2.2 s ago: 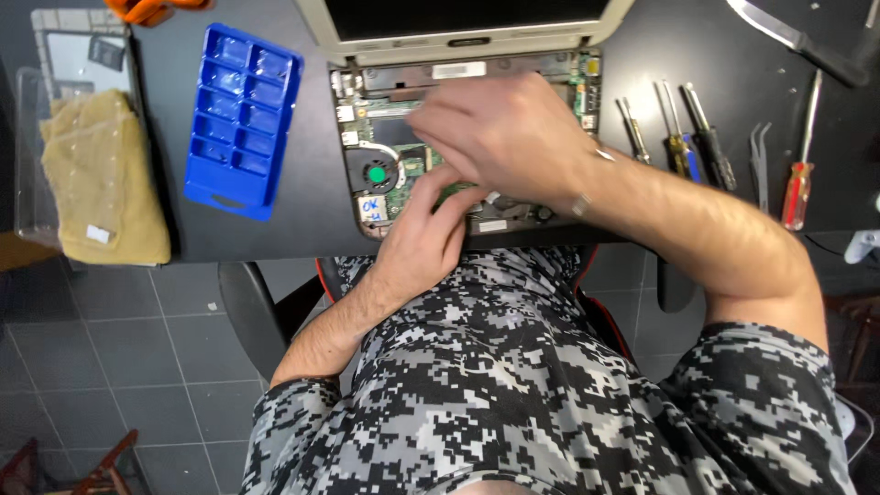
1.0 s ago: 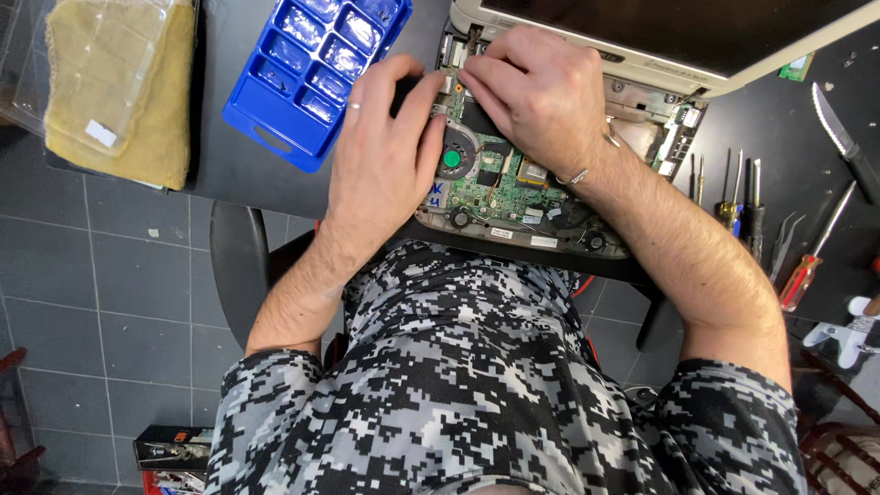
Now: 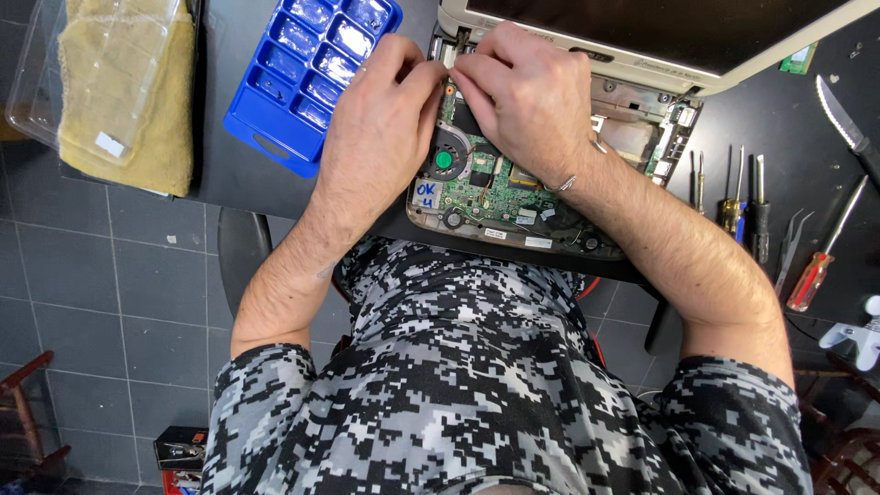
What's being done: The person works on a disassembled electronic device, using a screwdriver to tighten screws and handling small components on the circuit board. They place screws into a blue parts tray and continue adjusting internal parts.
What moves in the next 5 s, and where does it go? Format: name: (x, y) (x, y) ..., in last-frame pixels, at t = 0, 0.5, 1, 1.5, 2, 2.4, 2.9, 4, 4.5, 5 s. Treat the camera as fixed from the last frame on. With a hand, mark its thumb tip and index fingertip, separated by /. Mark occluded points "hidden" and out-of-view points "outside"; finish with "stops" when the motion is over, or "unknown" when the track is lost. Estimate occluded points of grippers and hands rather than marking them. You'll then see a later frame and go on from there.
small screwdriver with translucent handle and red cap: (697, 191) (697, 191) (697, 191) (697, 191) (697, 191) (697, 191) (697, 191) (699, 202) (726, 204) (507, 84)
left hand: (440, 84)/(438, 79) (440, 75)/(430, 63) (441, 67)/(438, 52) (450, 65)/(439, 52) (444, 62)/(424, 34) (445, 63)/(432, 41) (446, 59)/(440, 42) (447, 60)/(426, 54) (450, 50)/(437, 30) (445, 59)/(440, 5)
right hand: (451, 65)/(462, 67) (458, 67)/(464, 68) (466, 70)/(470, 74) (474, 71)/(465, 57) (469, 71)/(462, 57) (485, 92)/(476, 70) (756, 191)/(751, 198) (697, 218)/(724, 217) (717, 210)/(737, 212) (541, 110)/(515, 71)

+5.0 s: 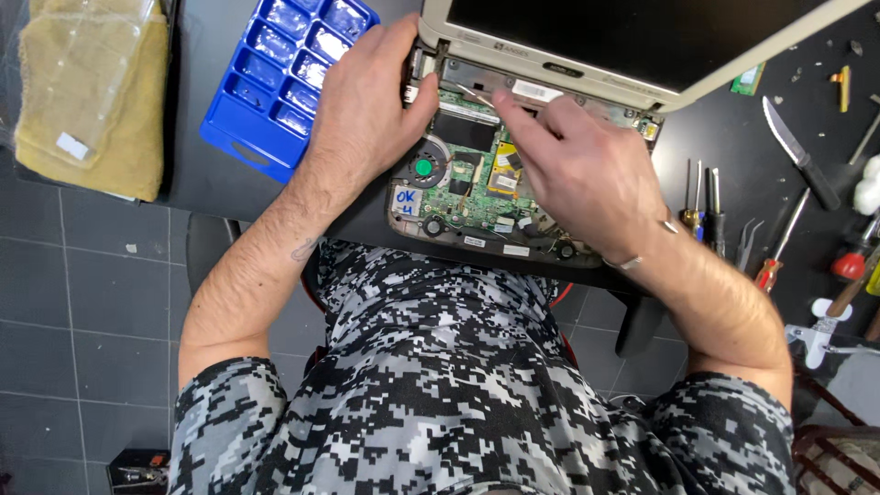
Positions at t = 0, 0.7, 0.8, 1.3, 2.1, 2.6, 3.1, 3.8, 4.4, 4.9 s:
small screwdriver with translucent handle and red cap: (490, 104) (492, 99) (492, 100) (492, 105) (492, 102) (495, 104) (499, 103) (622, 232) (629, 282) (635, 276)
left hand: (429, 78)/(425, 27) (429, 75)/(426, 19) (429, 75)/(428, 23) (431, 75)/(432, 26) (427, 75)/(426, 34) (429, 75)/(430, 35) (432, 75)/(433, 23) (428, 156)/(401, 85) (416, 183)/(400, 225) (395, 179)/(421, 168)
right hand: (521, 130)/(497, 92) (509, 136)/(482, 87) (509, 138)/(481, 86) (504, 128)/(478, 83) (508, 122)/(478, 82) (507, 128)/(478, 83) (517, 132)/(483, 86) (608, 225)/(616, 208) (601, 256)/(612, 268) (624, 245)/(620, 267)

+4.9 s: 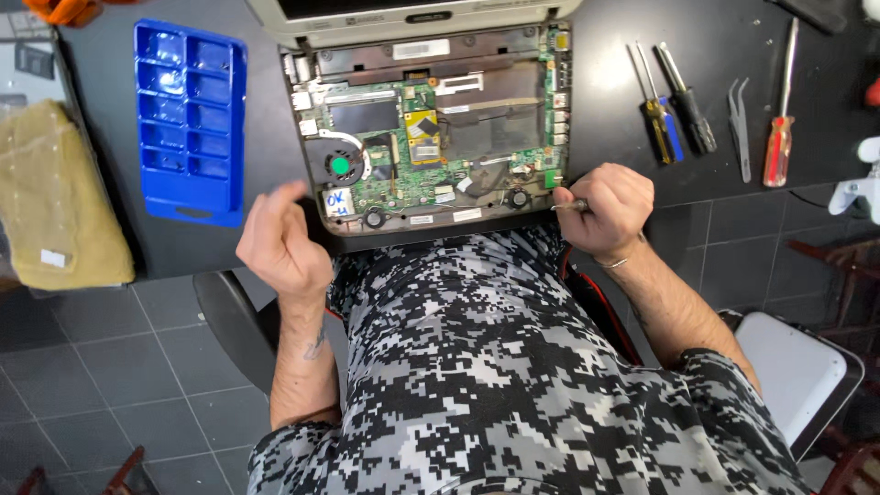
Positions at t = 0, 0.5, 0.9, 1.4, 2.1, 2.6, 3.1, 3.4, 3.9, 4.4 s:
small screwdriver with translucent handle and red cap: (577, 205) (587, 204) (587, 211) (581, 211) (587, 143) hidden hidden hidden hidden hidden
thin black antenna wire with tape tag: (444, 122) (444, 122) (444, 122) (444, 122) (444, 122) (444, 122) (439, 140) (436, 141) (423, 145) (422, 145)
left hand: (284, 197)/(309, 177) (293, 188)/(326, 206) (300, 187)/(330, 202) (294, 186)/(325, 202) (288, 183)/(306, 174) (297, 199)/(307, 196) (310, 198)/(320, 197) (318, 201)/(328, 205) (401, 178)/(396, 159) (405, 174)/(406, 153)
right hand: (542, 178)/(561, 200) (547, 176)/(566, 198) (549, 181)/(566, 205) (547, 172)/(567, 206) (589, 143)/(594, 136) (487, 145)/(483, 144) (445, 131)/(443, 134) (439, 131)/(440, 133) (432, 139)/(430, 141) (427, 141)/(429, 146)

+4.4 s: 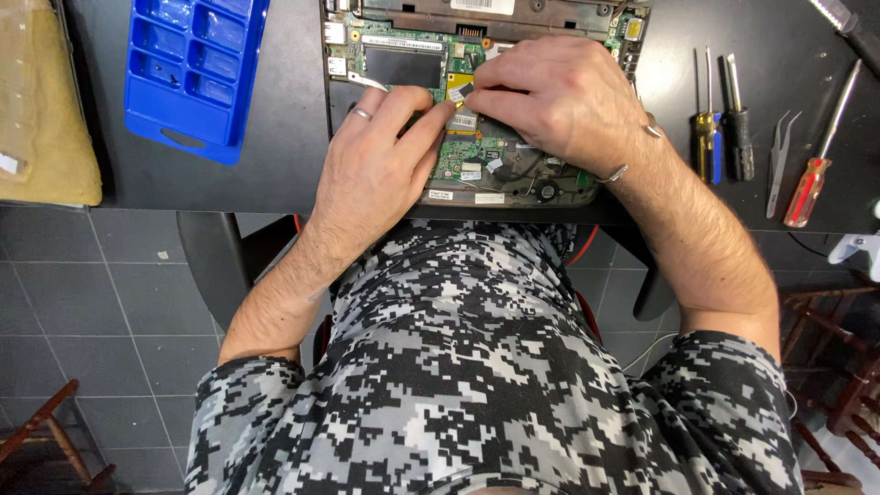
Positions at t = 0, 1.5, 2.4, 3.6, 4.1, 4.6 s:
left hand: (438, 126)/(446, 102) (441, 125)/(445, 109) (414, 126)/(444, 101) (434, 135)/(453, 107) (440, 132)/(460, 107) (433, 129)/(450, 111)
right hand: (472, 93)/(473, 99) (481, 103)/(471, 99) (488, 93)/(471, 102) (473, 101)/(481, 97) (474, 98)/(491, 102) (478, 107)/(482, 99)

